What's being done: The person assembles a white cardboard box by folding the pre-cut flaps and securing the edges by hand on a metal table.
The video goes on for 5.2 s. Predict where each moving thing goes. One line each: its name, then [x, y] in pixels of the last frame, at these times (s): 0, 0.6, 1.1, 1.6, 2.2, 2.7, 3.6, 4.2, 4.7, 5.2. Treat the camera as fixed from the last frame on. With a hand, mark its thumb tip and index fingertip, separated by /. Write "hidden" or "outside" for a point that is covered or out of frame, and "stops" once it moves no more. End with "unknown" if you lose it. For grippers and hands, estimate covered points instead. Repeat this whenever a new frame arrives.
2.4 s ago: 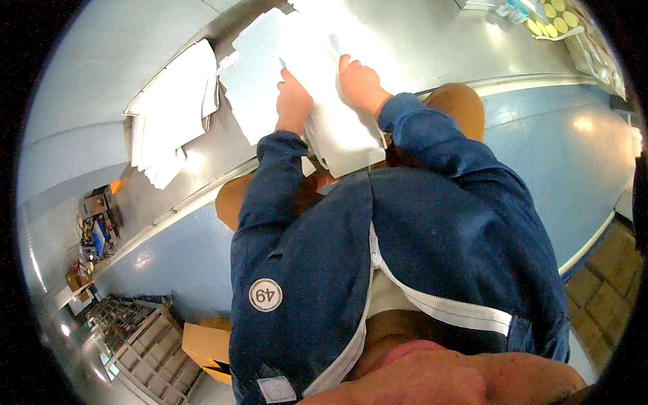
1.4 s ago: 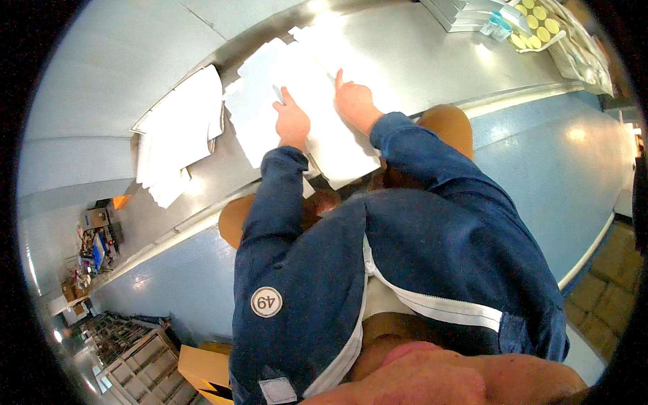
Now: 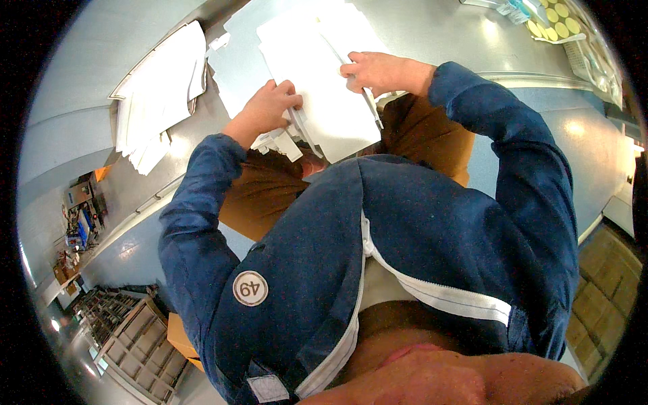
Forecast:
white cardboard box: [314, 76] [297, 65] [293, 63] [290, 60] [291, 59] [289, 59] [295, 60] stops
left hand: [283, 119]/[296, 108] [275, 115]/[277, 87] [288, 92]/[283, 93] [288, 79]/[284, 83] [296, 82]/[289, 87] [292, 88]/[292, 73] [293, 91]/[302, 73] [289, 86]/[302, 73] [294, 82]/[305, 71] [295, 85]/[304, 73]
right hand: [371, 92]/[366, 91] [348, 78]/[340, 67] [322, 77]/[327, 70] [318, 69]/[319, 64] [317, 71]/[321, 67] [315, 72]/[313, 67] [346, 62]/[327, 58] [340, 110]/[325, 99] [347, 92]/[334, 88] [350, 71]/[328, 66]

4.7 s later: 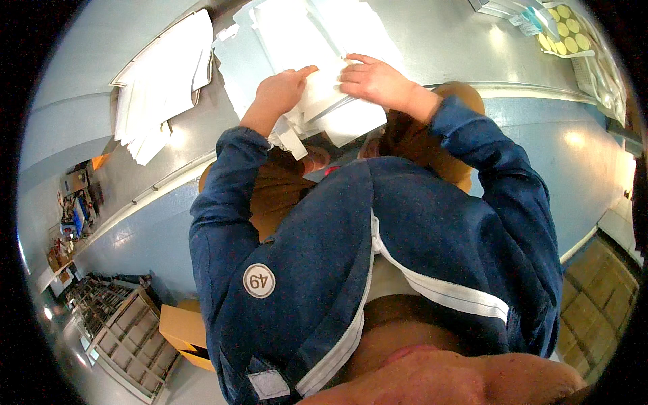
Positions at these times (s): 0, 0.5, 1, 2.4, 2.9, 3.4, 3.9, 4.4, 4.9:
left hand: [303, 78]/[315, 68] [304, 81]/[314, 70] [308, 82]/[311, 71] [297, 93]/[304, 77] [296, 92]/[304, 73] [300, 96]/[309, 76] [303, 99]/[299, 93] [301, 92]/[302, 87] [303, 93]/[306, 70]
right hand: [357, 93]/[344, 87] [361, 72]/[340, 65] [367, 89]/[353, 69] [302, 101]/[308, 96] [337, 71]/[327, 61] [342, 70]/[329, 62] [339, 81]/[325, 78] [341, 114]/[326, 91] [331, 88]/[334, 81]

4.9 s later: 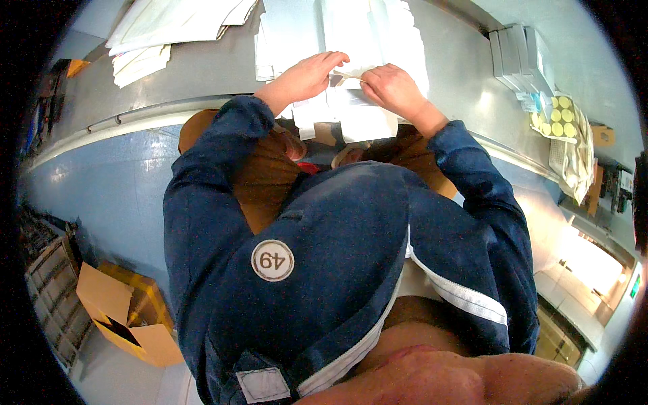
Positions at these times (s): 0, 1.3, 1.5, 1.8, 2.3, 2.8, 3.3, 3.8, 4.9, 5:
white cardboard box: [350, 45] [355, 42] [355, 35] [359, 43] [363, 44] [364, 40] [363, 36] [356, 36] [352, 31] [352, 32]
left hand: [330, 79]/[346, 59] [338, 79]/[340, 68] [336, 79]/[331, 72] [333, 78]/[331, 72] [323, 81]/[328, 75] [327, 81]/[334, 75] [335, 72]/[328, 67] [342, 73]/[328, 66] [348, 82]/[348, 70] [347, 82]/[346, 73]
right hand: [364, 86]/[369, 82] [361, 72]/[356, 61] [358, 72]/[359, 55] [414, 84]/[415, 73] [392, 93]/[391, 85] [392, 81]/[388, 70] [387, 74]/[393, 73] [383, 72]/[389, 75] [366, 79]/[362, 68] [366, 81]/[363, 71]

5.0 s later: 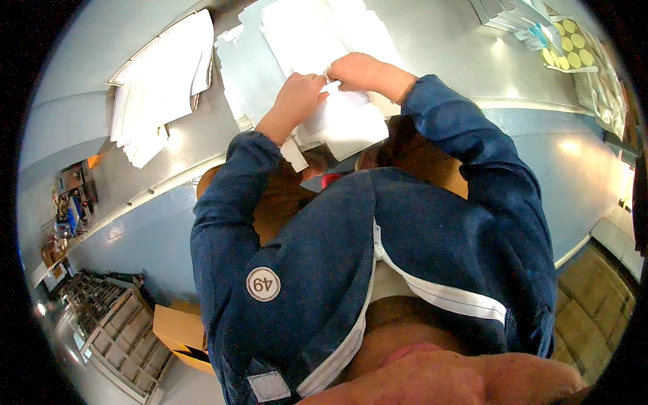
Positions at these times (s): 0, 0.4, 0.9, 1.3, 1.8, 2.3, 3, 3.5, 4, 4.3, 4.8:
white cardboard box: [307, 47] [306, 50] [299, 56] [294, 58] [297, 59] [303, 60] [313, 63] [314, 67] [321, 68] stops
left hand: [325, 97]/[321, 88] [322, 99]/[316, 90] [297, 103]/[310, 91] [303, 101]/[319, 94] [301, 106]/[311, 105] [309, 115]/[320, 103] [332, 111]/[335, 104] [333, 113]/[336, 104] [338, 113]/[346, 104] stops
right hand: [344, 87]/[337, 78] [344, 87]/[340, 81] [334, 96]/[330, 94] [337, 100]/[334, 98] [337, 102]/[335, 101] [336, 99]/[335, 99] [347, 90]/[344, 90] [345, 97]/[343, 94] [349, 99]/[345, 94] [352, 97]/[348, 94] [351, 98]/[342, 94]

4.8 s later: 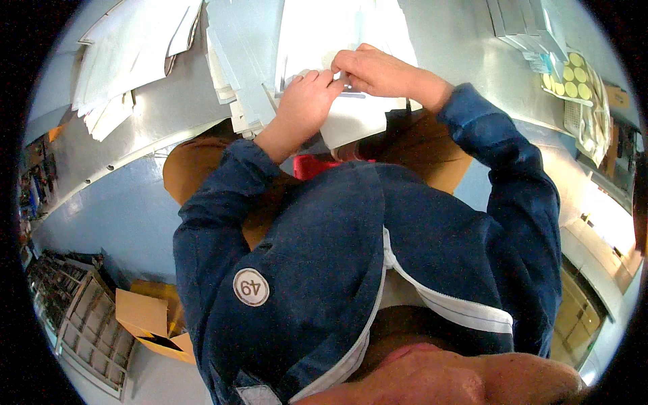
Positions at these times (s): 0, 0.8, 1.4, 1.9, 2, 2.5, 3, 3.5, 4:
white cardboard box: [322, 46] [307, 44] [294, 54] [324, 54] [320, 54] [321, 41] [314, 32] [310, 32] [308, 37]
left hand: [331, 96]/[337, 86] [289, 102]/[298, 90] [300, 92]/[292, 87] [277, 54]/[281, 24] [270, 62]/[279, 32] [289, 90]/[298, 82] [308, 68]/[298, 72] [309, 70]/[300, 73] [281, 92]/[301, 82]
right hand: [350, 81]/[341, 75] [363, 81]/[360, 84] [356, 76]/[350, 74] [356, 75]/[340, 68] [357, 94]/[339, 86] [358, 85]/[356, 80] [336, 58]/[341, 56] [336, 66]/[338, 65] [339, 79]/[334, 56]

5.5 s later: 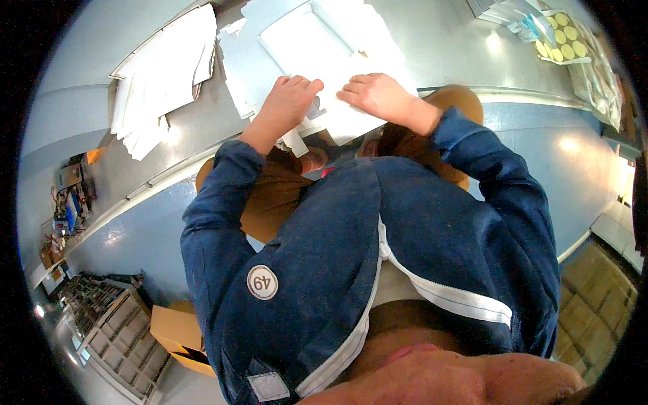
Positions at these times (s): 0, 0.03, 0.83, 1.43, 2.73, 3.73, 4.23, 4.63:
white cardboard box: [311, 55] [311, 54] [310, 39] [348, 14] [352, 6] [339, 14] [358, 28] [362, 18]
left hand: [309, 98]/[317, 88] [309, 97]/[319, 86] [319, 69]/[326, 48] [346, 23]/[338, 8] [358, 10]/outside [350, 19]/[345, 15] [358, 31]/[358, 25] [364, 25]/[363, 17]
right hand: [355, 101]/[344, 92] [355, 99]/[344, 91] [351, 89]/[338, 66] [359, 22]/[374, 17] [372, 7]/[380, 7] [363, 15]/[370, 19] [382, 12]/[371, 9] [373, 17]/outside

